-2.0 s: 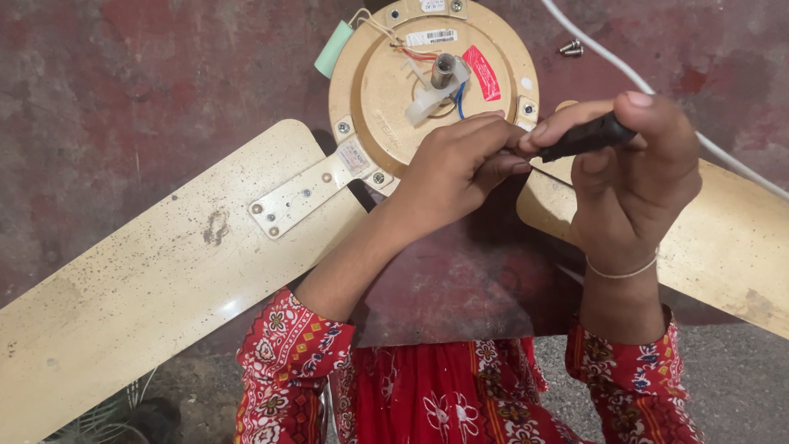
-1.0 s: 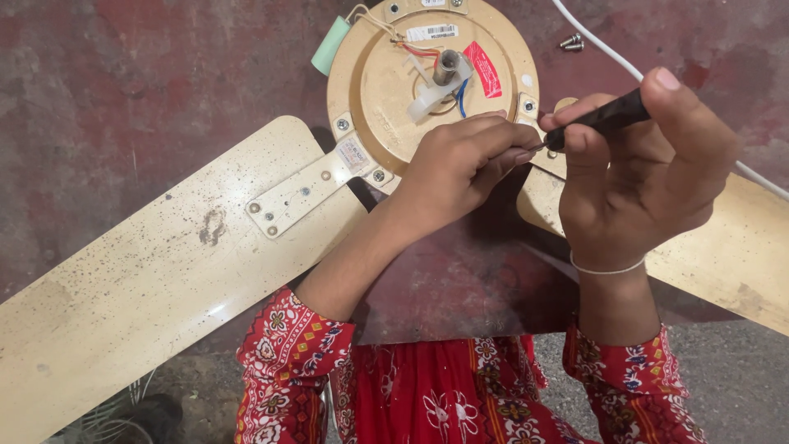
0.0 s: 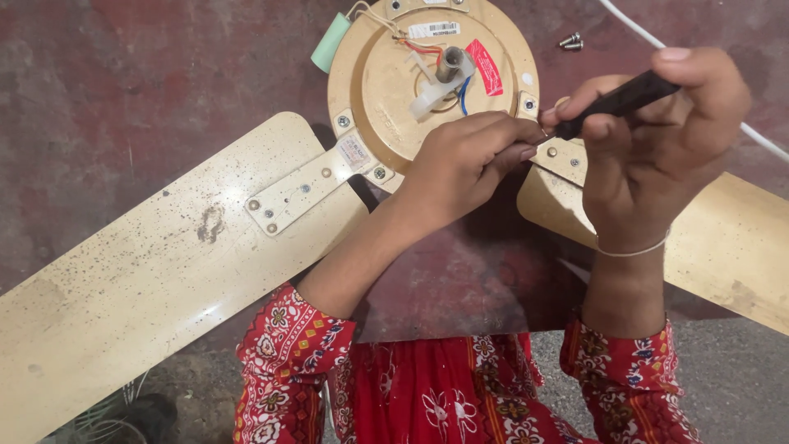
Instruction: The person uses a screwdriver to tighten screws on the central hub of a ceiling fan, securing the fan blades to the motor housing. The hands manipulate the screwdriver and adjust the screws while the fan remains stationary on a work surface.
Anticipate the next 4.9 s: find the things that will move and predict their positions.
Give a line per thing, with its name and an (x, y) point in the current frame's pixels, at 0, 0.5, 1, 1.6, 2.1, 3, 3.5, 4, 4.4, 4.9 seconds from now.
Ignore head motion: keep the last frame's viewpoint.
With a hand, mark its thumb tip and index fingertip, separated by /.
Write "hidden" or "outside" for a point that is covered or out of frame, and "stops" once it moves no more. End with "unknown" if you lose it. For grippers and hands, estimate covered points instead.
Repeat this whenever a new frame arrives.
black-handled screwdriver: (604, 107) (616, 122) (625, 128) (600, 123) (644, 110) (599, 120) (643, 123) (598, 134) (517, 56) (509, 53)
left hand: (532, 154)/(537, 133) (531, 157)/(542, 137) (533, 157)/(545, 137) (528, 160)/(532, 141) (531, 157)/(547, 136) (523, 159)/(526, 139) (525, 156)/(537, 142) (522, 159)/(533, 145) (519, 135)/(511, 116) (513, 128)/(510, 111)
right hand: (585, 118)/(652, 76) (595, 118)/(669, 92) (601, 118)/(686, 106) (587, 134)/(644, 89) (608, 111)/(707, 73) (593, 138)/(636, 89) (607, 132)/(698, 98) (563, 147)/(606, 102) (505, 164)/(508, 157) (518, 164)/(517, 156)

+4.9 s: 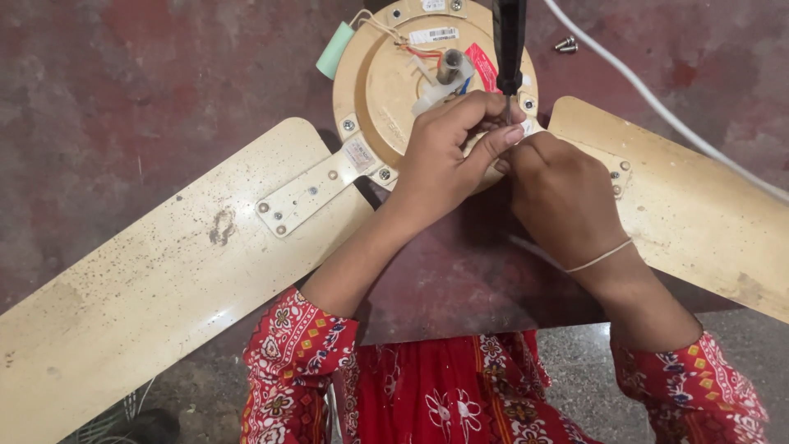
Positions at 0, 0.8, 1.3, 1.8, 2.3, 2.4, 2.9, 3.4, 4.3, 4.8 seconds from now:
black-handled screwdriver: (509, 59) (524, 58) (508, 58) (494, 57) (507, 63) (506, 63) (508, 58) (499, 45) (454, 116) (452, 115)
left hand: (515, 131)/(511, 114) (521, 131)/(516, 113) (519, 132)/(520, 116) (511, 128)/(519, 108) (517, 131)/(522, 108) (515, 133)/(522, 110) (512, 131)/(520, 112) (521, 120)/(524, 110) (505, 99)/(517, 93) (505, 102)/(513, 99)
right hand: (520, 167)/(519, 158) (530, 166)/(528, 161) (532, 185)/(520, 167) (499, 164)/(518, 167) (513, 164)/(526, 172) (504, 159)/(525, 169) (511, 164)/(527, 166) (554, 194)/(601, 115) (566, 171)/(592, 82) (624, 38)/(611, 33)

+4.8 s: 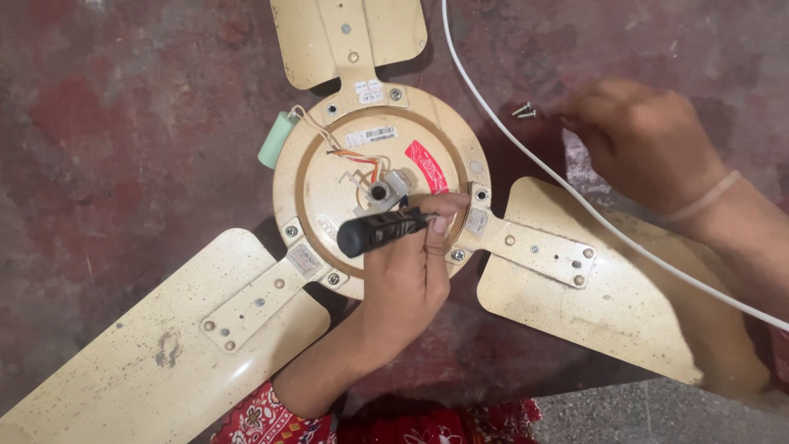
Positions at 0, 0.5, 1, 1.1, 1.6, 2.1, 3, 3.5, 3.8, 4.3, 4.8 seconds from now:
black-handled screwdriver: (387, 229) (395, 224) (401, 219) (401, 217) (409, 209) (412, 209) (422, 201) (414, 196) (418, 192) stops
silver screw: (524, 109) (525, 106) (500, 195) (498, 198) (483, 194) (484, 193) (487, 192) (483, 198) (486, 191) (489, 189) (491, 198)
left hand: (442, 213)/(451, 208) (445, 210)/(456, 203) (449, 225)/(459, 213) (450, 225)/(458, 213) (449, 224)/(462, 210) (450, 225)/(460, 206) (455, 226)/(466, 208) (452, 218)/(460, 206) stops
right hand: (569, 120)/(556, 113) (532, 113)/(538, 100) (522, 208)/(512, 191) (508, 217)/(492, 190) (507, 212)/(486, 197) (509, 210)/(494, 194) (508, 213)/(504, 203) (532, 199)/(483, 194) (499, 200)/(522, 192) (499, 203)/(527, 194) (517, 198)/(494, 190)

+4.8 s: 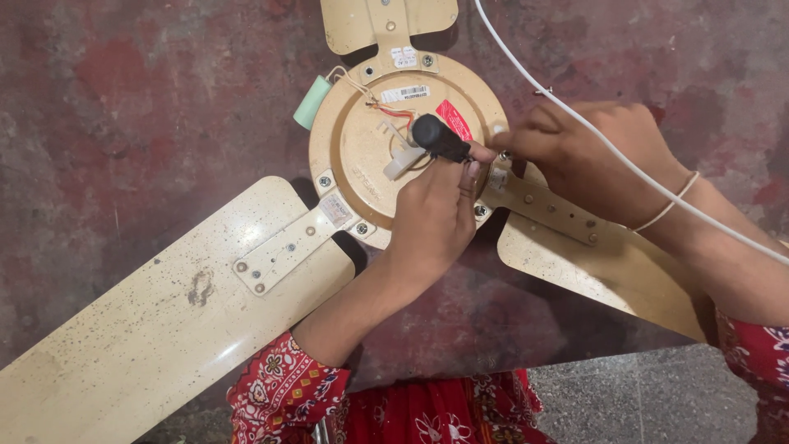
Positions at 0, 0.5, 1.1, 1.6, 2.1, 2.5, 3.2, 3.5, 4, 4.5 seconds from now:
black-handled screwdriver: (441, 139) (439, 140) (491, 119) (574, 69) (585, 92) (585, 95) (599, 98) (576, 95) (569, 100) (573, 94)
silver screw: (503, 155) (497, 158) (529, 160) hidden hidden hidden hidden hidden hidden hidden
left hand: (472, 166)/(483, 151) (474, 164)/(483, 152) (488, 164)/(499, 153) (528, 124)/(544, 110) (522, 138)/(543, 119) (530, 134)/(540, 115) (536, 138)/(542, 119) (528, 130)/(537, 120) (530, 131)/(540, 119) (526, 136)/(539, 118)
right hand: (528, 152)/(507, 146) (516, 161)/(528, 153) (546, 165)/(550, 98) (613, 71)/(621, 1) (594, 90)/(636, 40) (571, 102)/(635, 48) (571, 96)/(637, 67) (593, 104)/(636, 59) (597, 107)/(627, 71) (573, 108)/(621, 55)

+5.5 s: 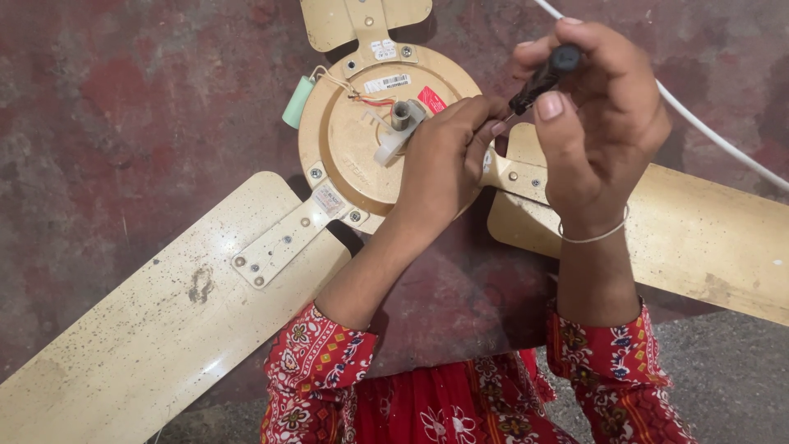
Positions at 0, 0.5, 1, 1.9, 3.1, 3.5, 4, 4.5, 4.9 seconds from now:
black-handled screwdriver: (540, 81) (563, 85) (554, 83) (544, 81) (562, 81) (550, 79) (543, 80) (543, 90) (560, 83)
right hand: (538, 97)/(572, 37) (528, 83)/(578, 29) (515, 90)/(589, 37) (531, 84)/(592, 52) (514, 80)/(573, 41) (522, 88)/(581, 44) (537, 85)/(591, 47) (545, 91)/(569, 51) (527, 87)/(590, 54)

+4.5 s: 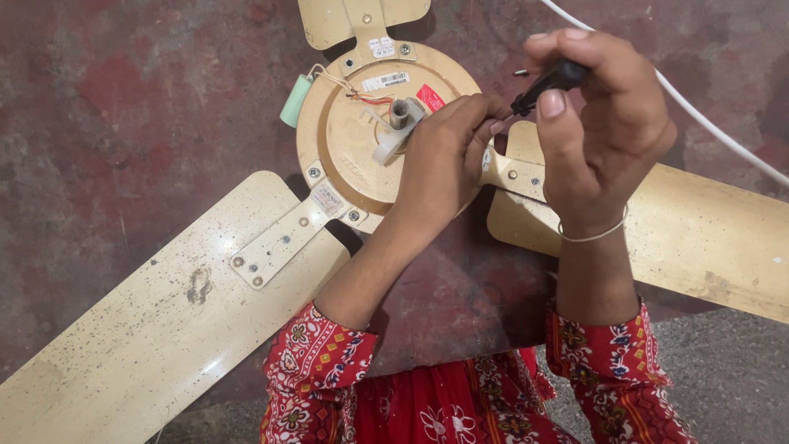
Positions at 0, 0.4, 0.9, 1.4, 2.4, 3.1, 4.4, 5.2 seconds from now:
black-handled screwdriver: (545, 86) (562, 79) (557, 77) (450, 67) (483, 90) (522, 79) (543, 82) (548, 84)
left hand: (495, 121)/(503, 112) (502, 128)/(507, 112) (499, 124)/(505, 107) (477, 107)/(484, 99) (477, 119)/(490, 98) (491, 121)/(502, 103) (497, 121)/(506, 103) (499, 126)/(503, 111)
right hand: (547, 88)/(572, 46) (530, 84)/(593, 50) (534, 82)/(587, 46) (509, 133)/(495, 132) (523, 106)/(512, 99) (502, 106)/(512, 80) (518, 98)/(595, 34) (528, 98)/(595, 49)

